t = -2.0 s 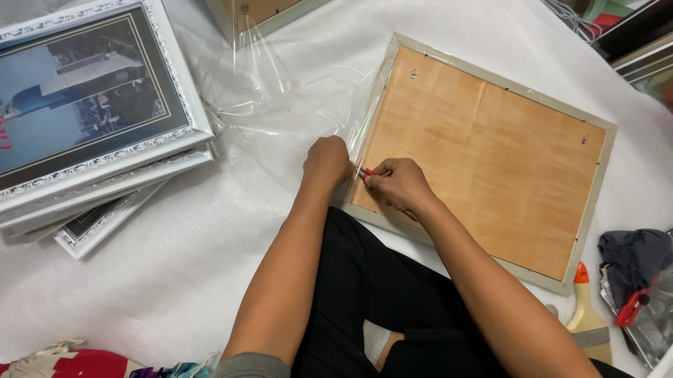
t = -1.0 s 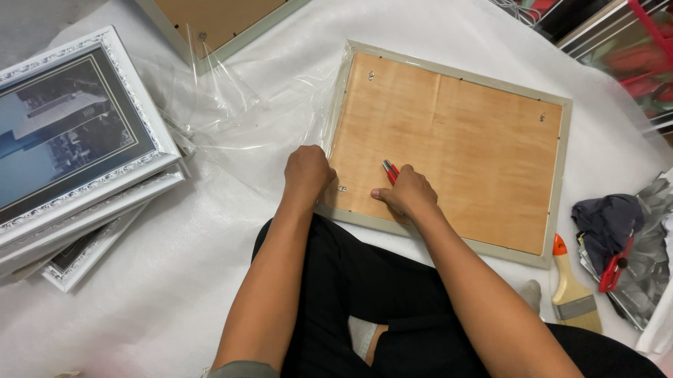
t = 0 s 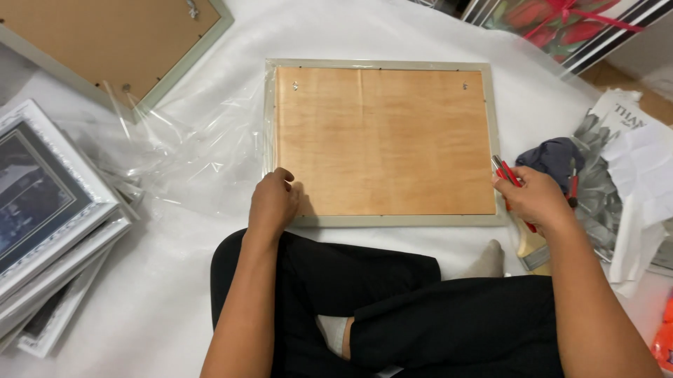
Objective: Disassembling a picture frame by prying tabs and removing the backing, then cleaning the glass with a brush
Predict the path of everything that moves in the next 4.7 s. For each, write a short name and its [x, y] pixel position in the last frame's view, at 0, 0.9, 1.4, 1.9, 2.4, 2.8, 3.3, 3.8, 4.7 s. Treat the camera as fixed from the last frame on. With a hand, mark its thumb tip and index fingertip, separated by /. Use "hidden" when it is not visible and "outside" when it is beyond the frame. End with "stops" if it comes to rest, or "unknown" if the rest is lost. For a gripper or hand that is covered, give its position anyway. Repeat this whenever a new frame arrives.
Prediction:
red utility knife: [510, 178] [527, 167] [502, 180] [528, 161] [551, 130] [561, 126] [574, 123] [595, 124] [541, 143]
left hand: [294, 188]/[290, 183] [297, 196]/[281, 198] [345, 207]/[343, 184] [414, 217]/[411, 205] [481, 211]/[477, 186] [480, 201]/[481, 181] [489, 197]/[489, 185] [517, 163]/[489, 119] [390, 180]/[378, 147]
right hand: [496, 180]/[504, 187] [514, 184]/[524, 182] [488, 187]/[496, 190] [514, 165]/[518, 160] [540, 149]/[544, 134] [556, 138]/[556, 130] [566, 137]/[561, 131] [588, 135]/[591, 121] [535, 157]/[534, 156]

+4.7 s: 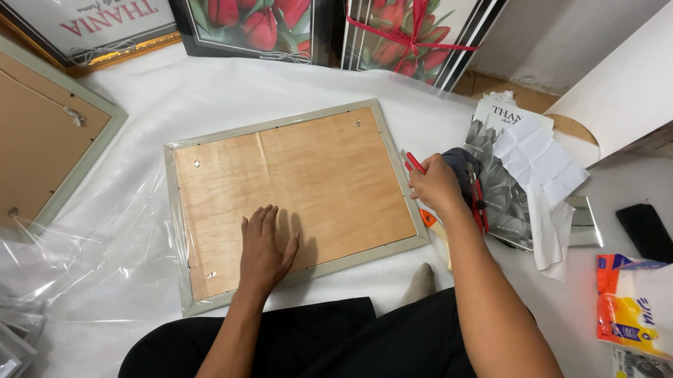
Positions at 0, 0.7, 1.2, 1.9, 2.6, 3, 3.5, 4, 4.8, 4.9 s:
red utility knife: [416, 165] [416, 178] [415, 182] [416, 184] [417, 189] [416, 189] [423, 185] [419, 194] [423, 209] [420, 207]
left hand: [296, 234]/[276, 207] [295, 222]/[269, 199] [297, 222]/[272, 200] [297, 221]/[273, 201] [379, 260]/[366, 216] [409, 226]/[413, 203] [409, 230]/[412, 218] [416, 230]/[415, 225] [403, 227]/[405, 215] [399, 226]/[405, 211]
right hand: [415, 178]/[417, 176] [415, 184]/[415, 177] [412, 188]/[410, 183] [412, 189]/[413, 182] [416, 190]/[418, 181] [414, 189]/[413, 180] [411, 191]/[414, 188] [406, 197]/[411, 199] [404, 198]/[413, 201] [402, 192]/[415, 198]

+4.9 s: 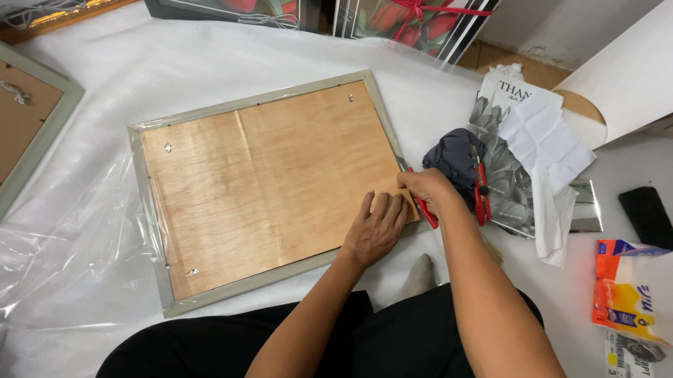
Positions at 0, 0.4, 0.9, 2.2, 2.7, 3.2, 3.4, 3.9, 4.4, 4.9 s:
red utility knife: [417, 194] [418, 195] [424, 190] [496, 147] [531, 212] [271, 308] [240, 272] [328, 20] [335, 15] [340, 8]
wooden backing board: [273, 186] [274, 186] [279, 180] [316, 147] [337, 145] [301, 56] outside outside outside outside
left hand: [397, 217]/[404, 201] [396, 216]/[405, 198] [301, 261]/[296, 233] [170, 246]/[164, 239] [169, 221]/[200, 234] [145, 231]/[192, 239] [98, 227]/[151, 229] [159, 153]/[161, 152] [198, 150]/[201, 153] [199, 154]/[200, 158]
right hand: [399, 179]/[411, 184] [401, 173]/[407, 177] [392, 165]/[391, 163] [481, 154]/[471, 140] [527, 165]/[485, 150] [253, 273]/[259, 241] [235, 199]/[245, 203] outside outside outside

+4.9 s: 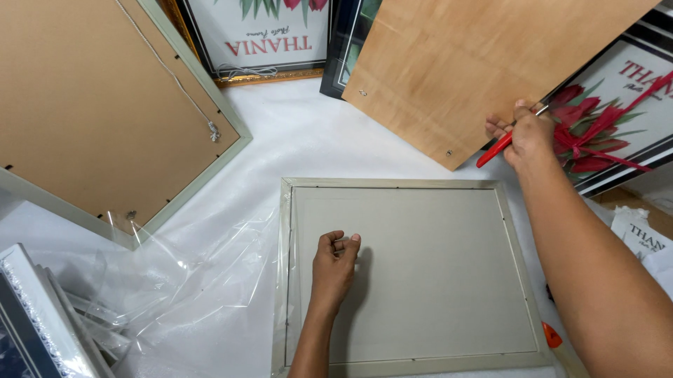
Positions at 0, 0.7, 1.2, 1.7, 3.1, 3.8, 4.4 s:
red utility knife: [505, 141] [560, 312] [564, 325] stops
wooden backing board: [478, 47] [491, 115] stops
left hand: [355, 238]/[344, 236] [365, 257]/[342, 251] [379, 336]/[340, 307] [400, 369]/[324, 332] [401, 355]/[313, 330] [395, 337]/[307, 320] [393, 338]/[308, 315]
right hand: [520, 103]/[523, 101] [544, 302]/[554, 286] [534, 352]/[537, 330] [525, 344]/[518, 325] [486, 345]/[486, 325] [493, 340]/[501, 320] [485, 341]/[496, 317]

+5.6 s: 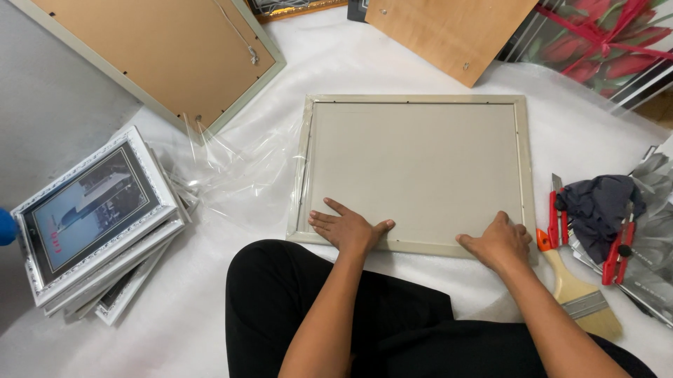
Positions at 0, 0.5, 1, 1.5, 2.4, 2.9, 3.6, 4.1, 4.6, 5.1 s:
tulip print sheet with gray back: [416, 170] [412, 171] [418, 171] [411, 164] [436, 217] [353, 115] [10, 237] [101, 261] [96, 236] [96, 236]
paintbrush with orange-tipped handle: [573, 291] [573, 291] [573, 291] [573, 291] [573, 291] [573, 291] [573, 291] [573, 291] [573, 291] [590, 305]
left hand: [392, 222]/[326, 200] [391, 223]/[327, 200] [387, 244]/[341, 188] [371, 205]/[383, 186] [367, 227]/[374, 218] [129, 147]/[125, 131] outside [164, 317]/[109, 291] [414, 286]/[408, 248] [427, 273]/[427, 255]
right hand: [464, 233]/[500, 218] [456, 235]/[498, 220] [466, 232]/[502, 217] [506, 219]/[524, 212] [573, 211]/[556, 218] [594, 177]/[532, 191] [527, 192]/[496, 199] [517, 203]/[500, 209] [497, 236]/[509, 233] [593, 283]/[597, 284]

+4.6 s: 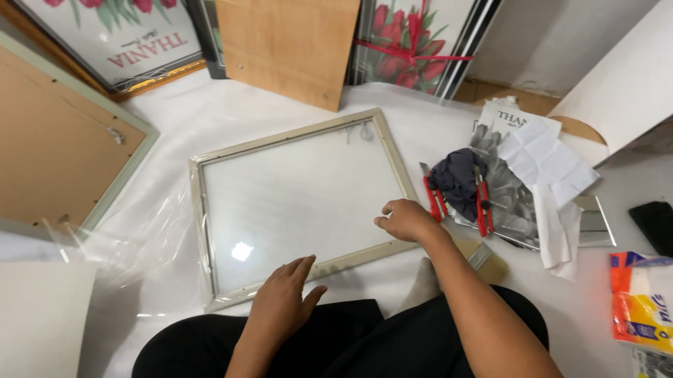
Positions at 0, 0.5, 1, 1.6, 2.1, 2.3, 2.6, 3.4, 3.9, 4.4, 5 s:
paintbrush with orange-tipped handle: [473, 253] [460, 246] [476, 243] [262, 237] [249, 234] [252, 236] [258, 236] [185, 260] [204, 249] [273, 224] [340, 210]
left hand: [322, 289]/[308, 258] [338, 274]/[334, 258] [180, 294]/[169, 283] [194, 288]/[195, 262] [176, 308]/[168, 317] [158, 331]/[152, 321] [163, 305]/[145, 279] [205, 293]/[145, 280] [209, 294]/[149, 283] [209, 292]/[155, 281] [210, 291]/[157, 282]
right hand: [379, 220]/[389, 214] [458, 230]/[462, 230] [470, 237]/[486, 235] [292, 232]/[290, 222] [276, 232]/[277, 227] [277, 233]/[278, 229] [279, 234]/[281, 230] [210, 260]/[210, 259] [236, 247]/[233, 243] [302, 227]/[300, 223] [364, 205]/[365, 204]

